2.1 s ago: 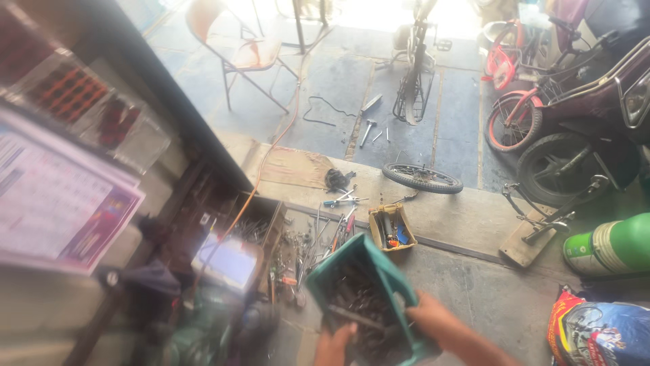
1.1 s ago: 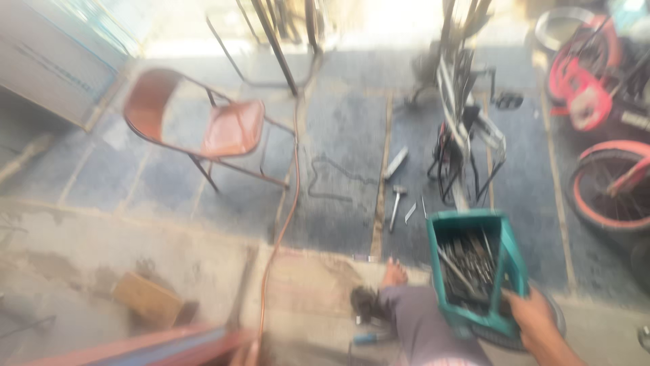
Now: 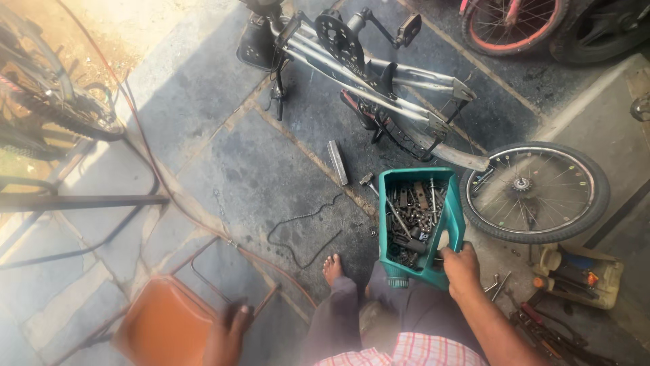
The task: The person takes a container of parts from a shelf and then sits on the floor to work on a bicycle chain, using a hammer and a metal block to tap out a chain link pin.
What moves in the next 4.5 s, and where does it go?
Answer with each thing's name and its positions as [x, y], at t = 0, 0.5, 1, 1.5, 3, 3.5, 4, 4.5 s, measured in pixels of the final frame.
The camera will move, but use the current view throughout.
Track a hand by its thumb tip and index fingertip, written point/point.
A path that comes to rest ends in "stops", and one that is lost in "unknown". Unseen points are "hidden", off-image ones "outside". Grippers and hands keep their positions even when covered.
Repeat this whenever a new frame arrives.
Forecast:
teal plastic parts container: [419, 226] [363, 233] [316, 205] [316, 212] [349, 161] stops
rectangular metal block: [337, 163] [337, 163] [337, 163] [337, 163] [337, 163] [328, 155] [320, 194] [325, 209]
metal-handled hammer: [373, 187] [373, 187] [373, 187] [373, 187] [374, 185] [370, 189] [372, 203] [373, 211]
thin bent metal rod: [465, 248] [465, 248] [465, 248] [367, 157] [385, 172] [384, 174] [385, 178] [388, 180]
left hand: [243, 309]/[243, 303] [314, 267]/[311, 255] [308, 209]/[302, 206] [302, 218]/[299, 218] [336, 159]/[328, 158] [318, 160]/[307, 163] [325, 203]/[312, 205] [316, 209]/[312, 215]
right hand: [442, 249]/[448, 242] [385, 244]/[388, 235] [337, 210]/[344, 198] [374, 172]/[380, 160] [382, 186]/[387, 180] [379, 188]/[384, 180] [376, 191]/[379, 184] [377, 197]/[378, 189]

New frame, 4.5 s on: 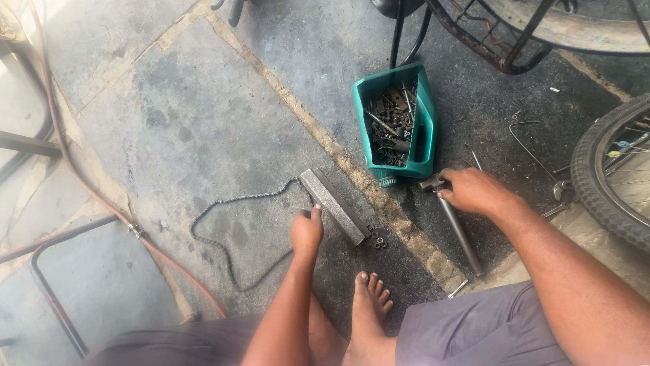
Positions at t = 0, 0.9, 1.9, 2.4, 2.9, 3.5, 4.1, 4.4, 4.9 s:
teal plastic parts container: [396, 123] [393, 129] [385, 151] [390, 153] [384, 150] stops
thin bent metal rod: [477, 162] [480, 182] stops
left hand: [320, 205]/[313, 216] [330, 199]/[304, 205] [326, 195]/[302, 200] [329, 191]/[305, 196] [328, 187]/[296, 183] [330, 189]/[296, 183] stops
right hand: [441, 195]/[443, 181] [358, 174]/[367, 153] [420, 184]/[410, 184] [423, 185]/[411, 186] [377, 163]/[367, 157] [408, 181]/[401, 179] [386, 172]/[390, 157] [395, 174]/[411, 168] [352, 160]/[348, 144]

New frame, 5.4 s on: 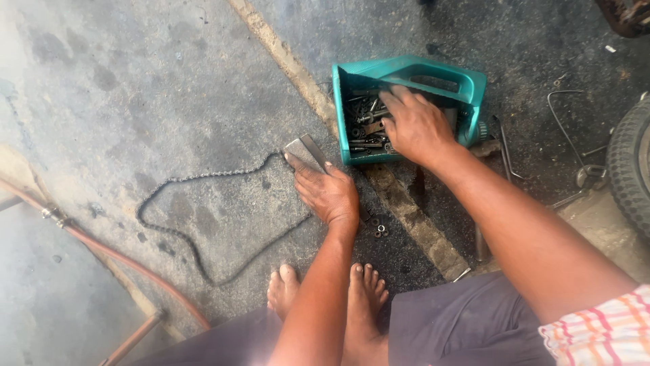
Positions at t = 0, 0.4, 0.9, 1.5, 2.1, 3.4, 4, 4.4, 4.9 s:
short rusty chain piece: hidden hidden hidden hidden hidden [406, 140] [450, 156] [440, 171] [424, 182]
right hand: [385, 121]/[386, 95] [391, 132]/[393, 113] [414, 139]/[399, 127] [393, 131]/[377, 125] [409, 115]/[391, 100] [435, 121]/[427, 116] [450, 135]/[442, 133] [451, 173]/[445, 168] [432, 147]/[402, 143]

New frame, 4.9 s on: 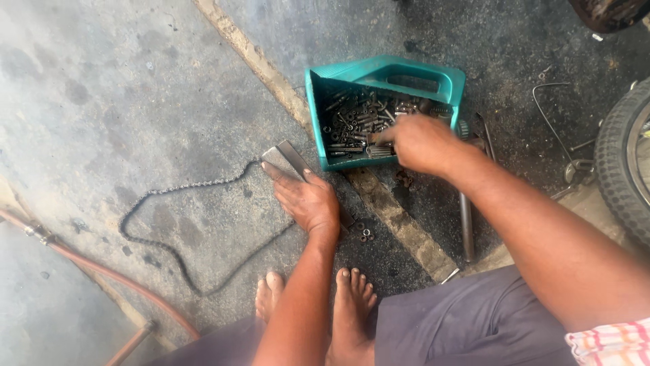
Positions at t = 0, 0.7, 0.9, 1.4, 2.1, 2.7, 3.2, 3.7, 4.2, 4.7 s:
longer rusty chain piece: hidden hidden [384, 125] [404, 87] [480, 113] [543, 169] [487, 172] [496, 172] [471, 194] [433, 217]
right hand: [407, 143]/[378, 139] [397, 138]/[382, 131] [387, 123]/[385, 118] [407, 61]/[403, 47] [561, 75]/[570, 62] [537, 123]/[530, 121] [483, 127]/[476, 123] [476, 134]/[466, 129] [420, 204]/[404, 206] [389, 143]/[362, 148]

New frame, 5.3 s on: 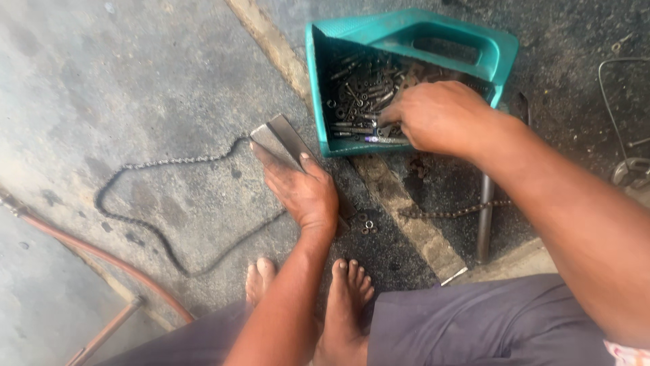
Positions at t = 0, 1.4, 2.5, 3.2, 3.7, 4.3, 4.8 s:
right hand: [414, 115]/[382, 116] [396, 110]/[373, 96] [395, 127]/[377, 124] [383, 117]/[350, 118] [378, 122]/[356, 115] [396, 93]/[368, 87] [418, 103]/[388, 97]

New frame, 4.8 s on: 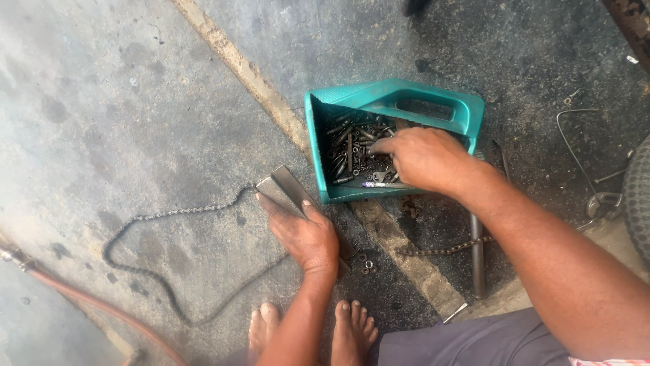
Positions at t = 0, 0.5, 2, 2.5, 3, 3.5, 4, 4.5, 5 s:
small dark chain link piece: hidden hidden [398, 185] [426, 265] [411, 285] [430, 280] [397, 232] [400, 227] [331, 215]
left hand: [307, 202]/[255, 197] [305, 203]/[253, 196] [308, 193]/[254, 188] [311, 198]/[284, 188] [401, 289]/[402, 277] [418, 279]/[418, 262] [390, 230]/[391, 225] [391, 228]/[395, 222] [322, 206]/[328, 205]
right hand: [403, 157]/[376, 151] [426, 158]/[400, 147] [412, 184]/[401, 176] [447, 270]/[434, 251] [429, 300]/[416, 278] [445, 307]/[437, 273] [405, 250]/[401, 227] [407, 238]/[405, 217] [425, 205]/[430, 184]

